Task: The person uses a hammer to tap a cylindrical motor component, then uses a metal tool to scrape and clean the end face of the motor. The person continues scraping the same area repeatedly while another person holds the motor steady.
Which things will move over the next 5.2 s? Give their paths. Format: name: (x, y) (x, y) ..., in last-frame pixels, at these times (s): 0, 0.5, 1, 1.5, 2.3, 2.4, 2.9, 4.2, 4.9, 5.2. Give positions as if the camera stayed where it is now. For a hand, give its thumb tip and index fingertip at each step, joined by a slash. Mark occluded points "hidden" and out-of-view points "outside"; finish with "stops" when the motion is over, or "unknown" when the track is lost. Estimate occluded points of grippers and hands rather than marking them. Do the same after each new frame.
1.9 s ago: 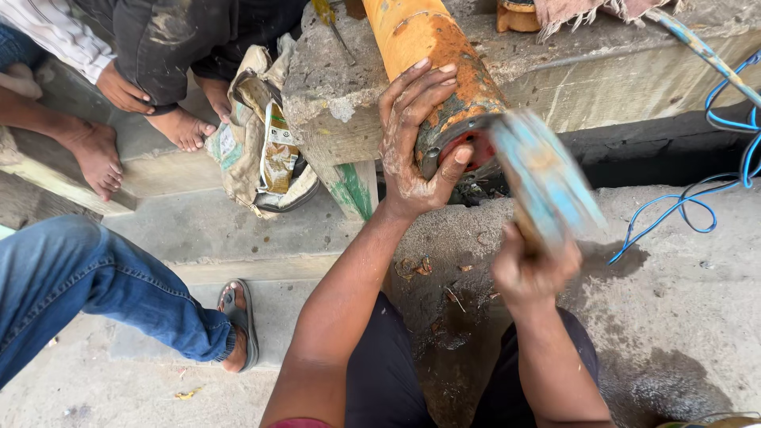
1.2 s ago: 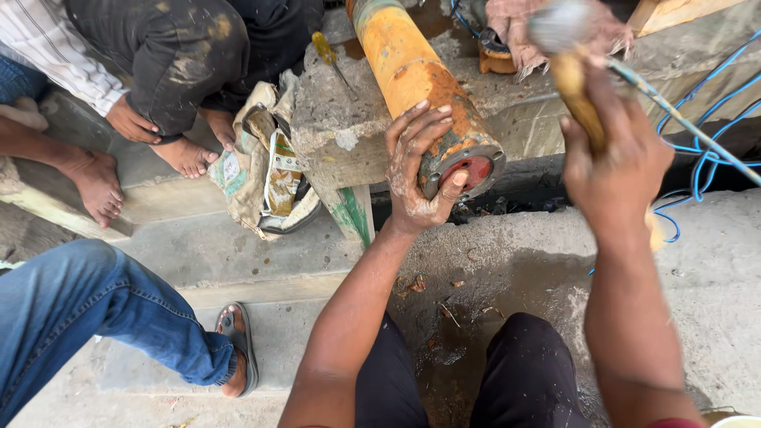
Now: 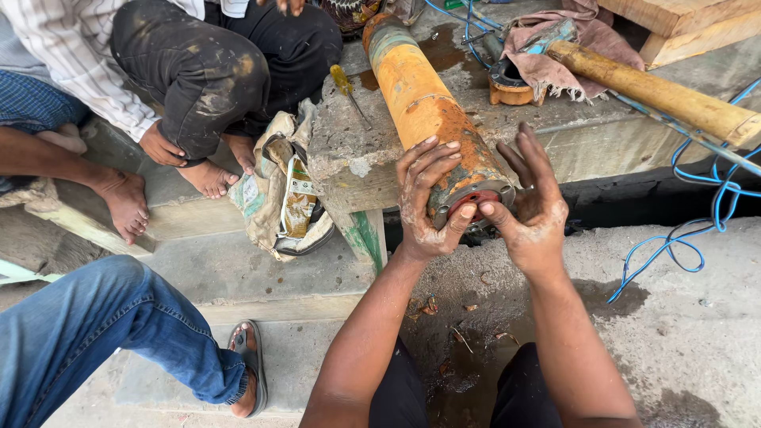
right hand: (483, 206)/(520, 142) (479, 222)/(510, 175) (476, 221)/(510, 173) (480, 216)/(510, 169) (479, 215)/(508, 168) (479, 215)/(508, 168) (478, 214)/(509, 166) (478, 216)/(509, 171) (482, 216)/(519, 180) (537, 202)/(528, 223)

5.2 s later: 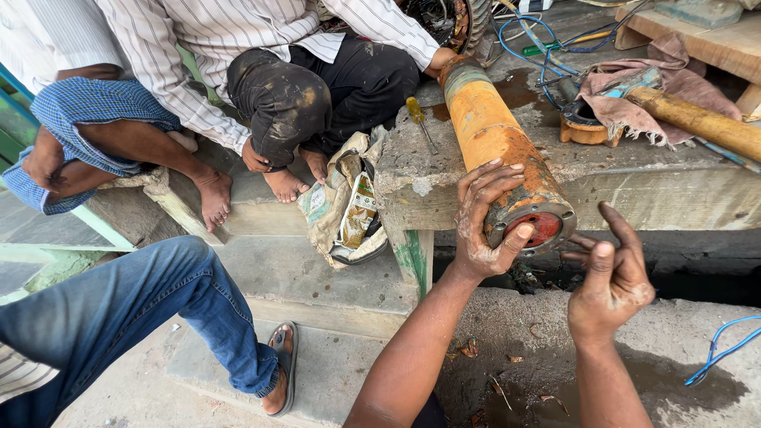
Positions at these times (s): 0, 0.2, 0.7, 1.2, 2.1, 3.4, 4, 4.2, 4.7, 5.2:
right hand: (604, 241)/(592, 264) (592, 242)/(588, 247) (603, 210)/(620, 199) (547, 74)/(540, 70) (521, 60)/(518, 39) (572, 228)/(580, 227) (572, 230)/(580, 221) (569, 225)/(585, 222) (557, 209)/(587, 229) (566, 225)/(582, 222)

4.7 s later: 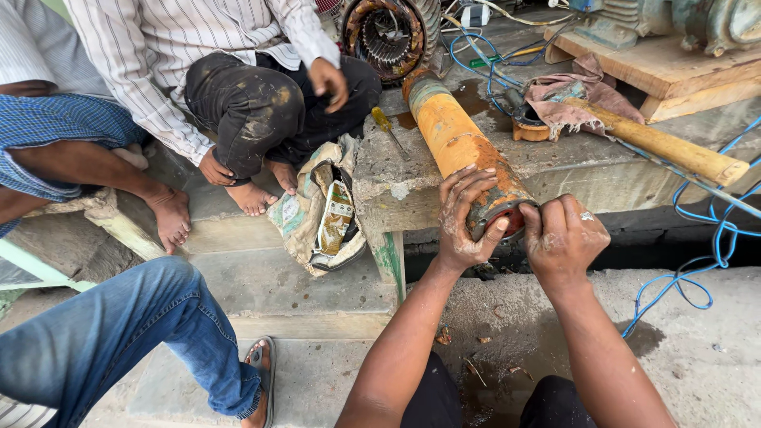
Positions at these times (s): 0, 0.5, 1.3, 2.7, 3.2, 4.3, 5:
metal hex key: hidden hidden hidden hidden (483, 56) (571, 215) (572, 212)
right hand: (520, 203)/(545, 218) (528, 215)/(541, 212) (523, 203)/(542, 216) (485, 104)/(480, 92) (477, 45)/(472, 38) (572, 200)/(583, 190) (580, 203)/(602, 195)

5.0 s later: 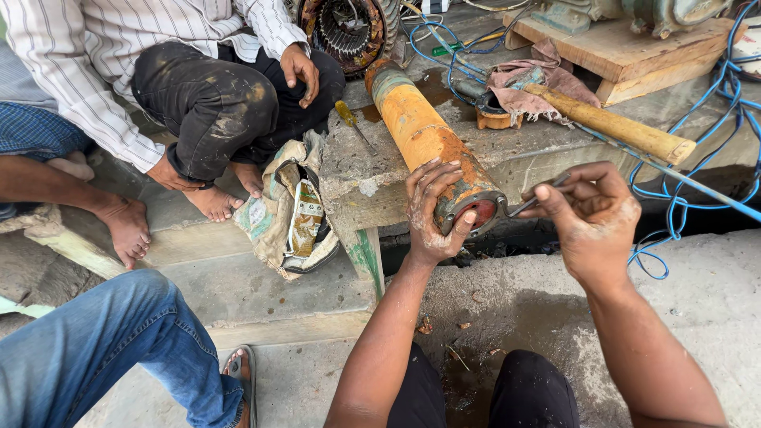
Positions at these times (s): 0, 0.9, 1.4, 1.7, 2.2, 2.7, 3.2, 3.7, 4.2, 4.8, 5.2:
metal hex key: (535, 199) (530, 204) (528, 207) (538, 202) (539, 201) (494, 237) (494, 236) (494, 235) (494, 235) (493, 235) (506, 228)
left hand: (477, 211)/(460, 177) (479, 213)/(460, 176) (477, 211)/(460, 177) (476, 210)/(460, 177) (477, 211)/(459, 177) (476, 210)/(458, 176) (476, 210)/(459, 177) (475, 210)/(457, 177) (475, 211)/(457, 177) (474, 210)/(459, 177) (463, 203)/(458, 173)
right hand: (543, 189)/(563, 179) (499, 223)/(486, 204) (541, 187)/(560, 175) (548, 190)/(568, 184) (553, 192)/(576, 172) (477, 254)/(491, 243) (489, 179)/(484, 165) (480, 261)/(485, 248) (498, 176)/(503, 168) (478, 268)/(483, 254) (469, 216)/(457, 208)

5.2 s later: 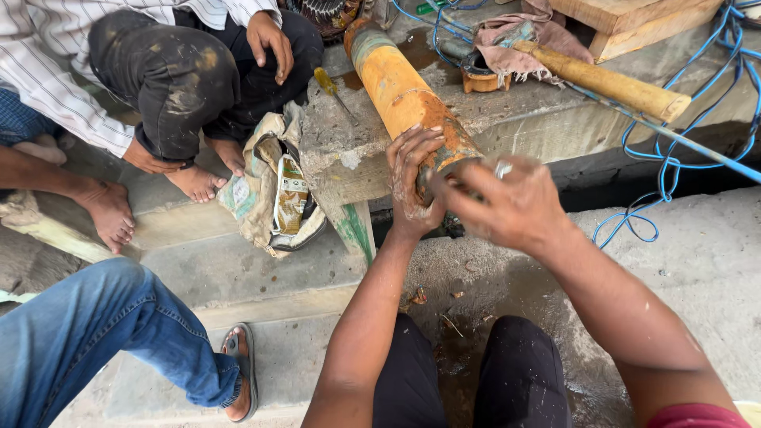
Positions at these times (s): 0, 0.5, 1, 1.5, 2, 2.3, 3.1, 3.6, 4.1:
metal hex key: (493, 195) (513, 183) (519, 176) (525, 169) (476, 198) (478, 198) (482, 196) (457, 196) (521, 160)
left hand: (446, 170)/(441, 139) (459, 180)/(440, 143) stops
right hand: (452, 183)/(439, 175) (529, 176)/(526, 174) (435, 210)/(449, 197) (557, 132)/(559, 136) (456, 233)/(449, 222) (466, 138)/(475, 139) (469, 206)/(473, 226) (446, 216)/(452, 203) (544, 124)/(533, 126)

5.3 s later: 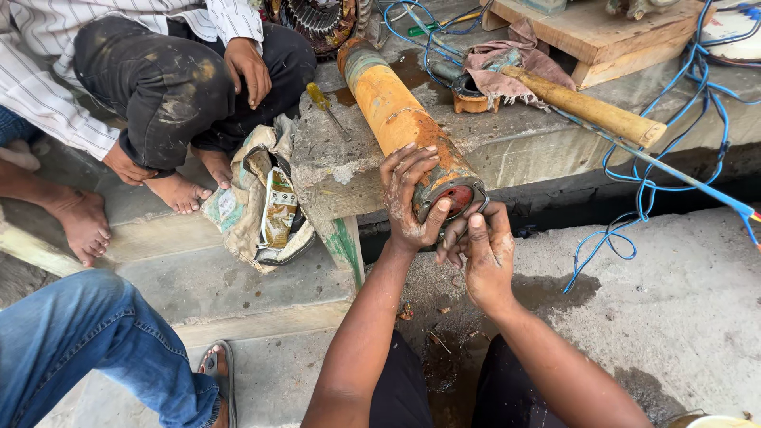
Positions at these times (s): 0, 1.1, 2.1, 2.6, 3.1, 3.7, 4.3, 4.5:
metal hex key: (473, 218) (505, 190) (498, 192) (485, 214) (479, 218) (490, 187) (498, 201) (488, 208)
right hand: (478, 211)/(469, 213) (522, 200)/(502, 191) (528, 197)/(509, 186) (478, 230)/(489, 220) (500, 246)/(478, 231) (496, 118)/(491, 112) (485, 190)/(509, 212) (491, 212)/(467, 235)

